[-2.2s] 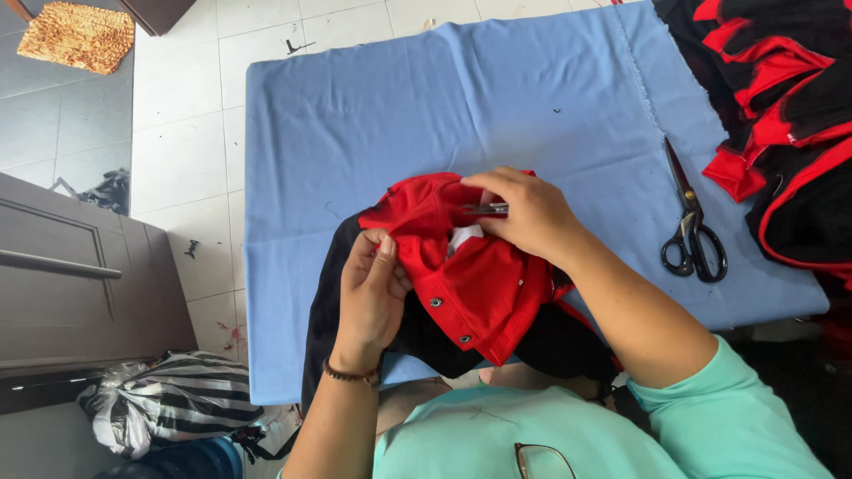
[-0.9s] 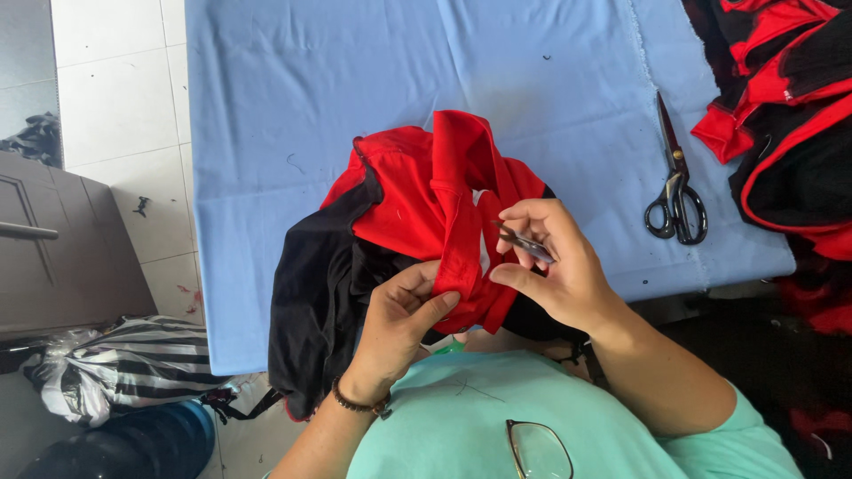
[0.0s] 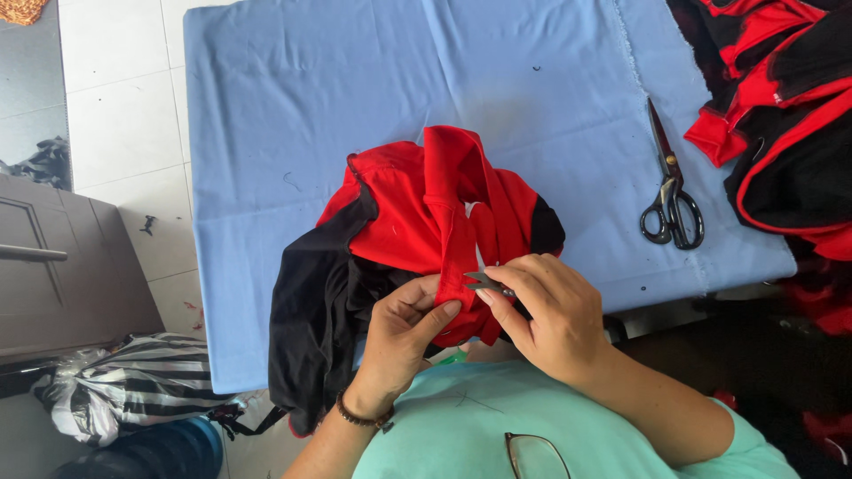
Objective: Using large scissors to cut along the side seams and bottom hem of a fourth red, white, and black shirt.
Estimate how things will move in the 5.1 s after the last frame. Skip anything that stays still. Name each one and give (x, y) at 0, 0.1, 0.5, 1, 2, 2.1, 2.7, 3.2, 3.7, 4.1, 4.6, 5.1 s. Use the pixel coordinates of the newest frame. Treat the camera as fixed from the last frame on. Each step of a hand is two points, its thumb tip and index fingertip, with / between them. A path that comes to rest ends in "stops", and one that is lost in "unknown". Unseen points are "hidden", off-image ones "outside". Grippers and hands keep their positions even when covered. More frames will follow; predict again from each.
small metal thread snips: (491, 283) (488, 284) (491, 282) (486, 290) (538, 263) (514, 285) (535, 262) (527, 280) (470, 252) (463, 285) (458, 287) (461, 280)
left hand: (458, 314)/(467, 293) (459, 314)/(468, 294) (457, 312)/(464, 291) (459, 310)/(460, 289) (450, 312)/(454, 290) (452, 313)/(457, 290) (447, 314)/(451, 291) (431, 314)/(436, 290) (420, 304)/(419, 308) (419, 305)/(417, 314) stops
right hand: (486, 295)/(492, 279) (482, 295)/(488, 279) (486, 291)/(490, 282) (479, 302)/(487, 285) (499, 270)/(514, 272) (470, 301)/(479, 278) (502, 263)/(503, 285) (488, 279)/(500, 297) (479, 263)/(461, 248) (466, 297)/(470, 281) (459, 298)/(466, 285) (461, 291)/(467, 279)

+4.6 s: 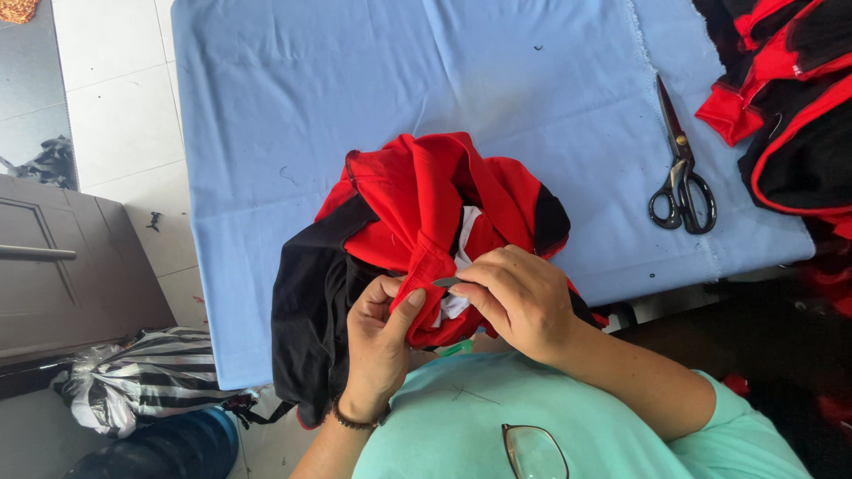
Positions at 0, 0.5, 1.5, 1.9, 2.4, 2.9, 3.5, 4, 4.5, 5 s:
red, white and black long-sleeved shirt: (410, 250) (409, 250) (408, 252) (402, 256) (403, 249) (399, 274) (400, 272) (405, 260) stops
small metal thread snips: (457, 281) (459, 274) (495, 261) (528, 246) (569, 238) (454, 202) (451, 173) (460, 280) (468, 283) (461, 292)
left hand: (420, 299)/(415, 311) (418, 302)/(414, 311) (407, 303)/(418, 311) (397, 296)/(425, 284) (472, 338)/(423, 261) (397, 324)/(370, 273) (429, 316)/(439, 315) (439, 317)/(453, 307) (436, 324)/(449, 308) (444, 326)/(452, 301)
right hand: (457, 292)/(465, 279) (460, 284)/(465, 273) (452, 284)/(449, 251) (483, 249)/(485, 268) (519, 241)/(531, 268) (445, 212)/(421, 213) (426, 206)/(415, 165) (464, 295)/(466, 274) (470, 295)/(473, 276) (468, 303)/(473, 288)

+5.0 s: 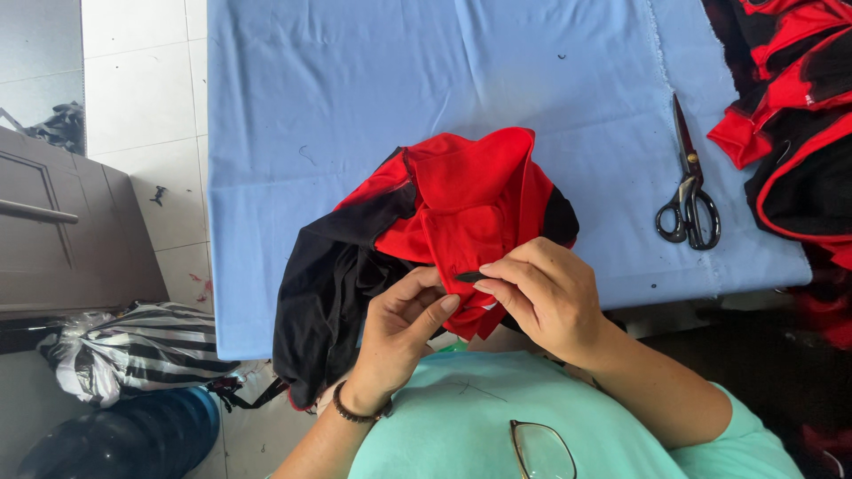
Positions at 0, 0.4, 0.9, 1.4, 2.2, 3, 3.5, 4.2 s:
small metal thread snips: (475, 277) (489, 280) (490, 289) (531, 379) (513, 294) (473, 269) (475, 261) (485, 264)
left hand: (456, 308)/(465, 285) (467, 316)/(468, 282) (450, 308)/(471, 278) (443, 290)/(462, 275) (456, 295)/(464, 286) (435, 287)/(449, 281) stops
right hand: (482, 287)/(487, 274) (488, 296)/(499, 277) (484, 309)/(495, 280) (476, 375)/(496, 371) (477, 292)/(481, 264) (473, 280)/(475, 262) (474, 269)/(479, 258) (463, 283)/(463, 257)

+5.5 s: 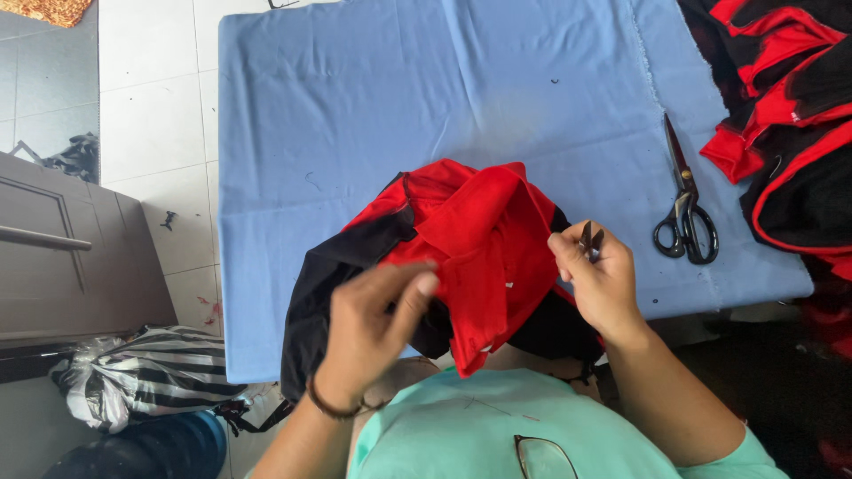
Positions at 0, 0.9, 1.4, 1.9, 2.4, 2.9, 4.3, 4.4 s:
red, white and black long-sleeved shirt: (443, 263) (436, 258) (436, 271) (423, 267) (439, 276) (424, 156) (412, 168) (415, 166)
small metal thread snips: (590, 245) (485, 199) (418, 171) (477, 149) (626, 200) stops
left hand: (435, 284)/(442, 281) (371, 144)/(373, 158) (383, 163)/(380, 169) (327, 144)/(329, 149) (404, 296)/(413, 243) unknown
right hand: (556, 246)/(557, 258) (507, 242)/(493, 226) (411, 187)/(419, 180) (462, 161)/(467, 152) (557, 230)/(575, 229) (585, 46)/(598, 42) (462, 290)/(455, 273) (461, 289)/(455, 272)

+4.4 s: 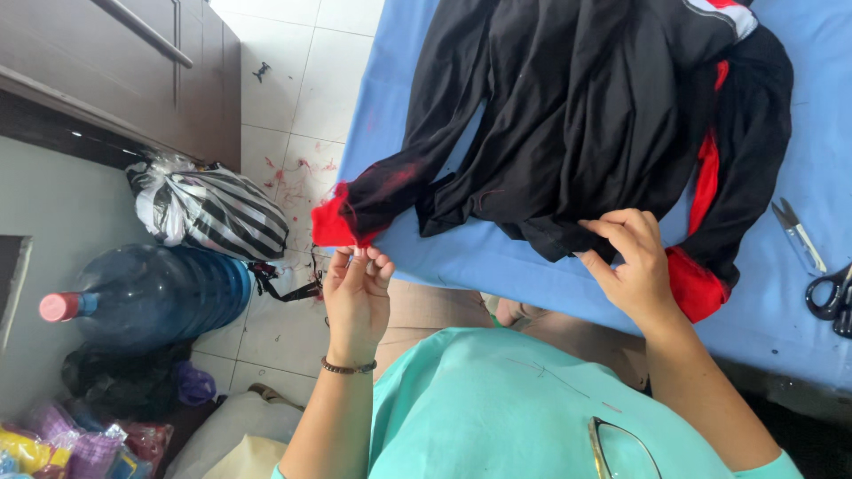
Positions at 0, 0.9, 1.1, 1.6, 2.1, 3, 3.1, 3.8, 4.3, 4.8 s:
small metal thread snips: (799, 236) (799, 236) (783, 215) (725, 197) (435, 225) (372, 242) (369, 244) (389, 251) (393, 252) (360, 246)
left hand: (360, 259)/(360, 257) (440, 203)/(438, 189) (414, 203)/(415, 200) (292, 253)/(295, 253) (368, 229)/(365, 229) (342, 268)/(346, 270) (343, 267)/(347, 270) (316, 258)/(318, 252) (346, 254)/(349, 261) (349, 266)/(353, 271)
right hand: (582, 254)/(587, 234) (613, 233)/(606, 231) (783, 234)/(781, 214) (730, 195)/(742, 166) (417, 228)/(404, 216) (369, 251)/(368, 244) (370, 251)/(369, 248) (385, 263)/(385, 251) (390, 260)/(385, 251) (361, 252)/(356, 249)

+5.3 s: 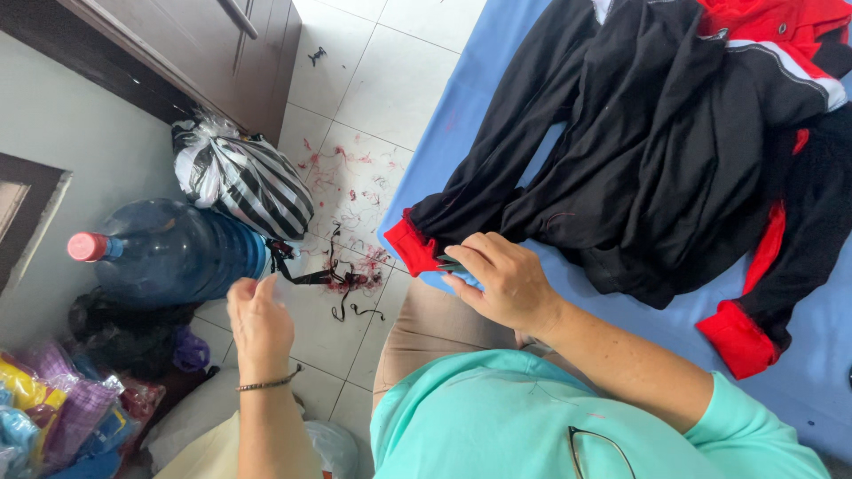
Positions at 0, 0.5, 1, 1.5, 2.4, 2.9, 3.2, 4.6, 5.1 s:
red, white and black long-sleeved shirt: (676, 149) (677, 149) (681, 151) (686, 149) (694, 148) (721, 161) (721, 161) (684, 161) (690, 164)
small metal thread snips: (451, 265) (454, 273) (455, 273) (457, 278) (462, 276) (471, 301) (653, 355) (723, 371) (721, 371)
left hand: (292, 304)/(283, 292) (413, 237)/(410, 241) (285, 250)/(279, 233) (446, 214)/(436, 206) (430, 262)/(439, 253) (370, 224)/(380, 233) (431, 241)/(439, 274) (711, 346)/(702, 345) (714, 332)/(709, 339)
right hand: (448, 278)/(447, 261) (450, 277)/(452, 263) (453, 276)/(456, 265) (460, 283)/(458, 266) (461, 281)/(461, 268) (477, 297)/(478, 298) (636, 338)/(638, 333) (712, 382)/(724, 370) (704, 379)/(717, 369)

